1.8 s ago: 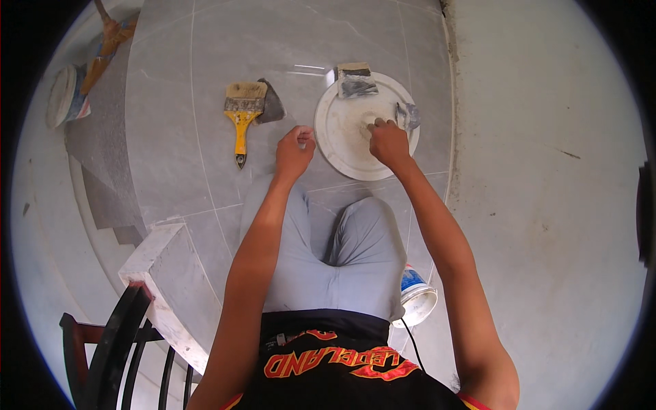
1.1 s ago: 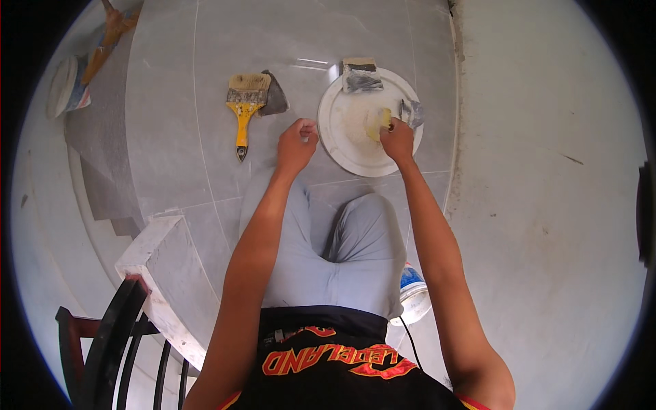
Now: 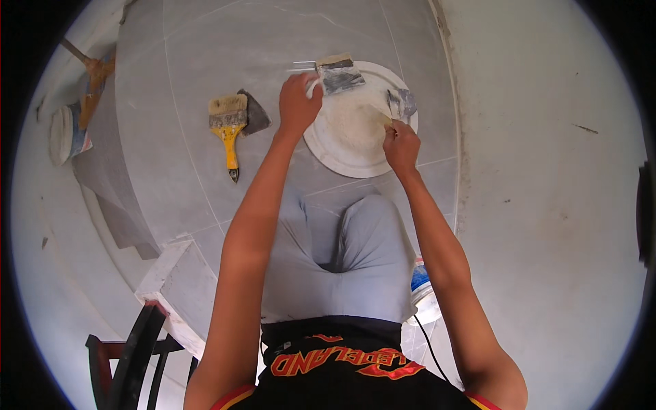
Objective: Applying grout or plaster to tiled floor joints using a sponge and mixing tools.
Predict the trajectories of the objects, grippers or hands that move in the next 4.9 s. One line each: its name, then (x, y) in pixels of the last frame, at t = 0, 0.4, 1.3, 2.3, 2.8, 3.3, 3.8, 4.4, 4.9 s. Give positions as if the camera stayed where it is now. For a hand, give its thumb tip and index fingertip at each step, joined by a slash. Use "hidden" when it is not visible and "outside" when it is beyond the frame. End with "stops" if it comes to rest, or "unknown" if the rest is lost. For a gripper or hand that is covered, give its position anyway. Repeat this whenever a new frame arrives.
thin yellow plastic scraper: (382, 118) (382, 127) (391, 143) (384, 146) (386, 128) (385, 133) (382, 156) (397, 132) (396, 143)
wide metal putty scraper: (339, 74) (337, 75) (374, 148) (351, 131) (352, 138) (358, 144) (355, 150) (358, 150) (369, 147)
left hand: (319, 85)/(315, 73) (333, 67)/(325, 50) (365, 153)/(376, 147) (341, 137)/(357, 129) (337, 142)/(356, 138) (341, 147)/(356, 145) (342, 147)/(353, 149) (343, 160)/(361, 153) (356, 157)/(374, 148)
right hand: (388, 126)/(388, 121) (386, 129)/(384, 129) (391, 145)/(386, 149) (393, 151)/(389, 153) (397, 139)/(391, 135) (402, 145)/(399, 143) (409, 169)/(396, 156) (411, 142)/(409, 135) (409, 153)/(406, 145)

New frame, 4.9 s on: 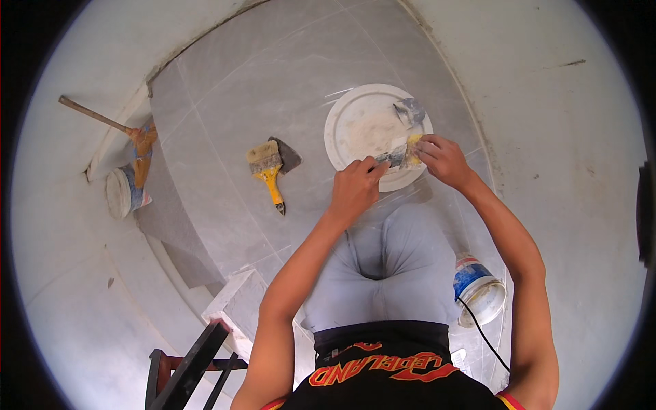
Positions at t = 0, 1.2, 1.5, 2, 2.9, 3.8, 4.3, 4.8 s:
thin yellow plastic scraper: (409, 151) (344, 103) (355, 98) stops
wide metal putty scraper: (384, 161) (325, 127) stops
white and blue water bucket: (479, 292) (479, 292) (479, 292) (470, 286) (483, 195) (476, 188) stops
yellow sponge: hidden hidden hidden (468, 280) (468, 280) (481, 218) (484, 177) (475, 160)
left hand: (375, 173)/(388, 161) (330, 126)/(313, 113) (321, 144)/(295, 127) (311, 240)/(287, 225) (315, 233)/(293, 218) (319, 239)/(297, 223) stops
right hand: (424, 157)/(418, 149) (359, 97)/(354, 88) (467, 202)/(470, 180) (489, 291)/(478, 289) (495, 209)/(494, 209) (460, 182)/(463, 179) (478, 177)/(474, 169) (465, 150)/(460, 142)

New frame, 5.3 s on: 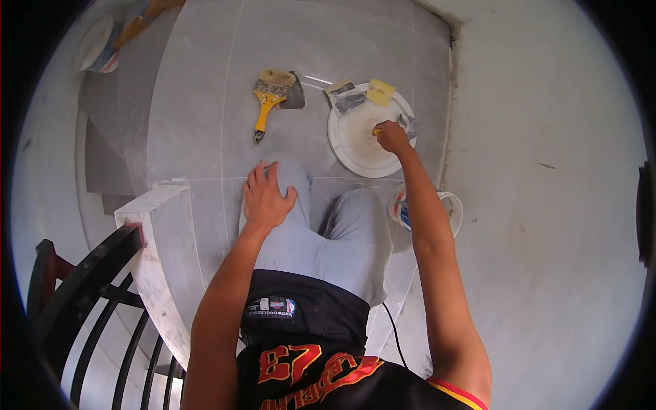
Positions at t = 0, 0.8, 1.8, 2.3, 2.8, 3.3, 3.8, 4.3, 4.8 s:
yellow sponge: (380, 132) (439, 179) (429, 207) (439, 225) (405, 147) (384, 130) (445, 189) (442, 206) (440, 219)
right hand: (380, 132)/(375, 130) (432, 173)/(434, 161) (423, 208)/(427, 196) (436, 222)/(439, 214) (399, 141)/(394, 131) (385, 134)/(378, 126) (439, 181)/(441, 172) (415, 200)/(418, 194) (435, 217)/(438, 208)

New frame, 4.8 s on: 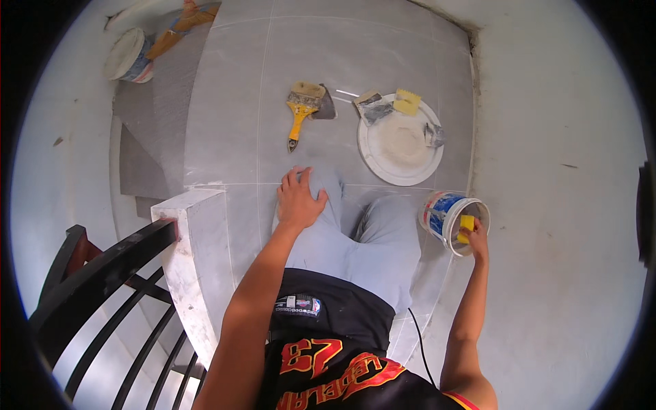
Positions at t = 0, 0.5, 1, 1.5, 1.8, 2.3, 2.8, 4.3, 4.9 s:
yellow sponge: (466, 228) (458, 172) (414, 146) (418, 141) (422, 143) (463, 225) (453, 224) stops
left hand: (322, 190)/(309, 167) (320, 190)/(307, 167) (319, 190)/(307, 167) (318, 189)/(307, 166) (319, 190)/(308, 168) (315, 185)/(303, 163) (305, 190)/(296, 169) (276, 272)/(266, 256) (251, 346)/(245, 331)
right hand: (462, 225)/(465, 216) (454, 164)/(450, 156) (410, 143)/(405, 135) (415, 137)/(410, 132) (417, 141)/(419, 124) (463, 228)/(474, 214) (460, 221)/(462, 218) (390, 305)/(403, 290) (378, 379)/(392, 363)

